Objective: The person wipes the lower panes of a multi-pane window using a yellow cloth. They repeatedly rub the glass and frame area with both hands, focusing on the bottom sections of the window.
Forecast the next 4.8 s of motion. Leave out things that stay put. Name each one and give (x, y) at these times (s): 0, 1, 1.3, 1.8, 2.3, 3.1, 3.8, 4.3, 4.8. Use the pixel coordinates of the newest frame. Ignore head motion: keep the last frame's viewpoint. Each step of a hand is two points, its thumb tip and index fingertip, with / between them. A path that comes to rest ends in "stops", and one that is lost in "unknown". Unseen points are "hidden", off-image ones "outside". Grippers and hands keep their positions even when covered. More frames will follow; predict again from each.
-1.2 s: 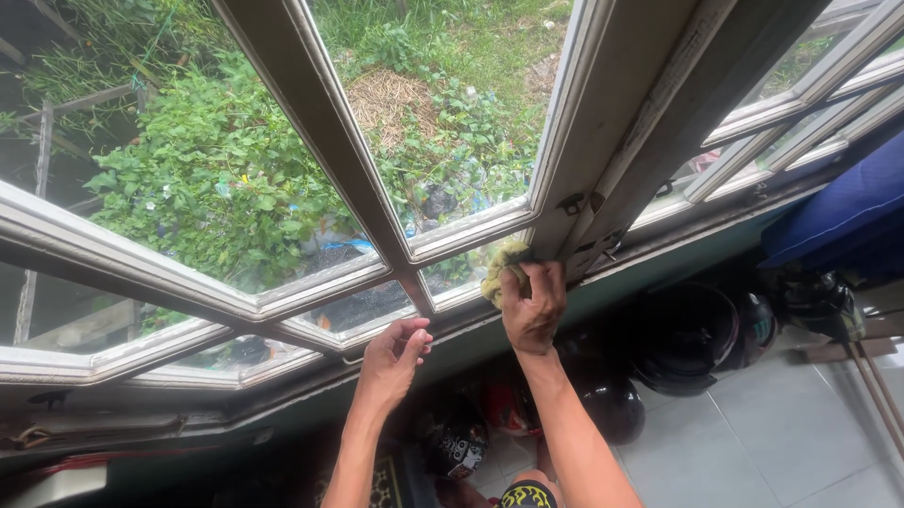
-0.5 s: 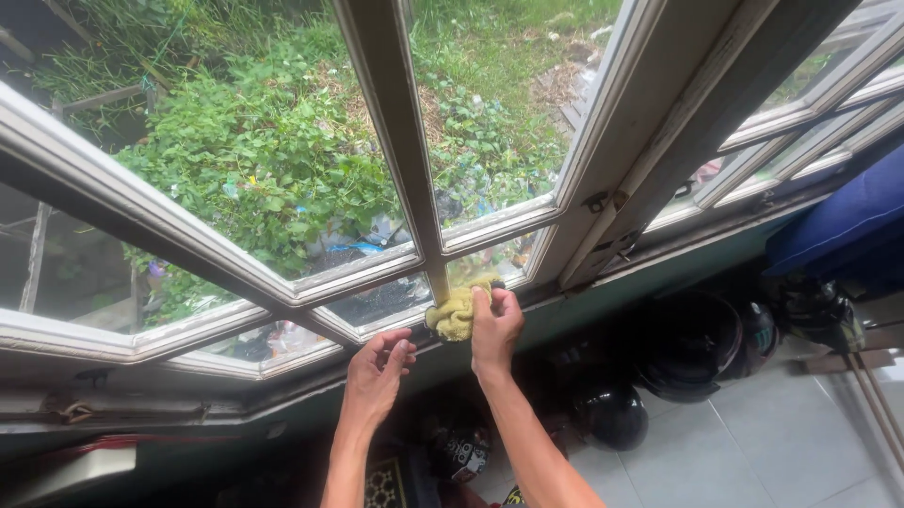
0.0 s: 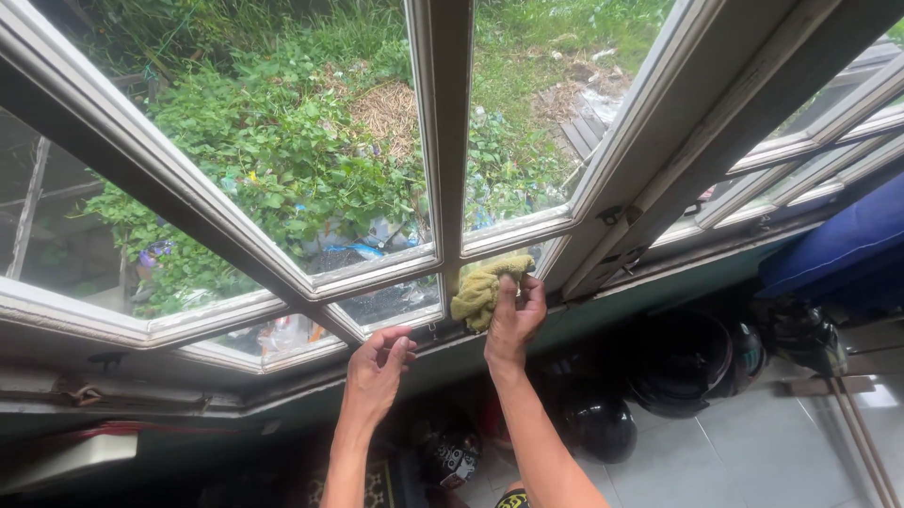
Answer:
yellow cloth: (483, 286) (503, 285) (513, 295) (512, 285) (470, 314) (486, 289) (507, 303) (542, 261) (518, 300)
left hand: (407, 343)/(412, 333) (420, 348)/(424, 333) (429, 351)/(431, 340) (428, 367)/(427, 353) (445, 353)/(440, 335) (493, 315)/(484, 307) (508, 316)/(499, 309) (542, 268)/(536, 263) (527, 303)/(517, 306)
right hand: (506, 281)/(511, 282) (538, 264)/(540, 265) (541, 283)/(537, 295) (546, 263)/(545, 267) (478, 298)/(475, 285) (487, 297)/(493, 301) (519, 299)/(521, 304) (558, 264)/(554, 272) (524, 298)/(520, 305)

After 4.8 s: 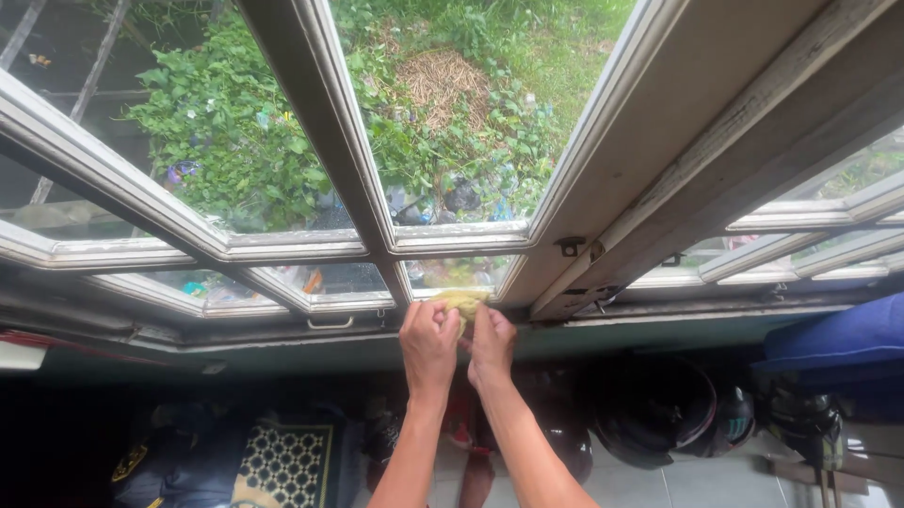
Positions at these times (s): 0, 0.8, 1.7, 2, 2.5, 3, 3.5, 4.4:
yellow cloth: (460, 305) (478, 285) (406, 303) (409, 292) (457, 280) (465, 288) (480, 290) (387, 345)
left hand: (459, 312)/(448, 312) (473, 286)/(464, 292) (403, 320)/(401, 323) (408, 312)/(404, 309) (448, 292)/(443, 286) (455, 298)/(450, 299) (472, 294)/(468, 296) (359, 357)/(364, 347)
right hand: (474, 303)/(471, 309) (499, 280)/(497, 283) (408, 297)/(415, 300) (416, 284)/(422, 285) (474, 282)/(479, 296) (482, 289)/(488, 294) (498, 290)/(496, 302) (424, 334)/(433, 320)

